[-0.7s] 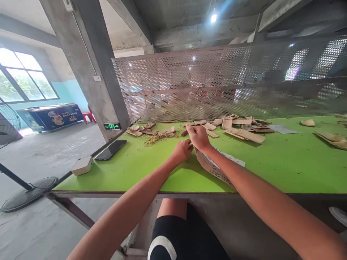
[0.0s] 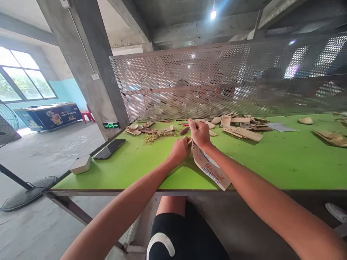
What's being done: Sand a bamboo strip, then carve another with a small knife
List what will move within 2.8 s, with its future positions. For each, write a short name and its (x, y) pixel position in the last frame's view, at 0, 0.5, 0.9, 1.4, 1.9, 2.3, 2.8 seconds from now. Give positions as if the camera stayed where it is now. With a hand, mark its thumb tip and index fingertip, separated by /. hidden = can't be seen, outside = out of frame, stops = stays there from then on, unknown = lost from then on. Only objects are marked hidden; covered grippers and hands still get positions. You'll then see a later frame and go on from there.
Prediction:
bamboo strip: (190, 143) (189, 143) (189, 140) (190, 138) (191, 138) (191, 139) (183, 138)
printed sandpaper sheet: (210, 165) (208, 165) (209, 168) (208, 167) (209, 165) (214, 162) (216, 160)
left hand: (189, 144)/(189, 146) (189, 145)/(189, 146) (186, 143)/(187, 143) (186, 142)/(187, 141) (185, 141)/(188, 139) (192, 140)/(188, 144) (196, 135)/(189, 136)
right hand: (187, 119)/(195, 133) (187, 121)/(195, 134) (190, 119)/(197, 133) (192, 117)/(198, 132) (196, 115)/(200, 129) (201, 116)/(206, 129) (202, 117)/(207, 128)

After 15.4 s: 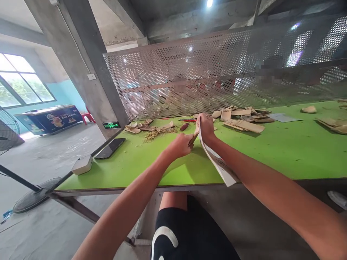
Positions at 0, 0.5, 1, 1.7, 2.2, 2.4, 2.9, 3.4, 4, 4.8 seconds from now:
bamboo strip: (193, 139) (193, 137) (193, 135) (192, 134) (191, 134) (190, 132) (192, 132) (192, 132) (192, 134) (194, 138)
printed sandpaper sheet: (217, 159) (217, 162) (214, 161) (212, 163) (211, 164) (208, 166) (210, 163) (210, 164) (208, 166) (213, 162)

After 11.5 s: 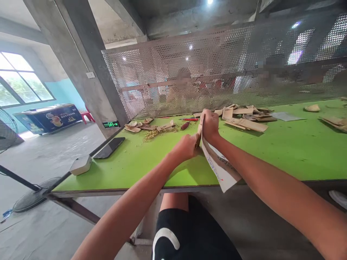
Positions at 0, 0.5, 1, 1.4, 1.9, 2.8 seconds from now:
left hand: (199, 149)/(200, 144) (197, 149)/(199, 144) (197, 147)/(198, 143) (197, 146)/(199, 142) (195, 146)/(198, 145) (195, 148)/(193, 150)

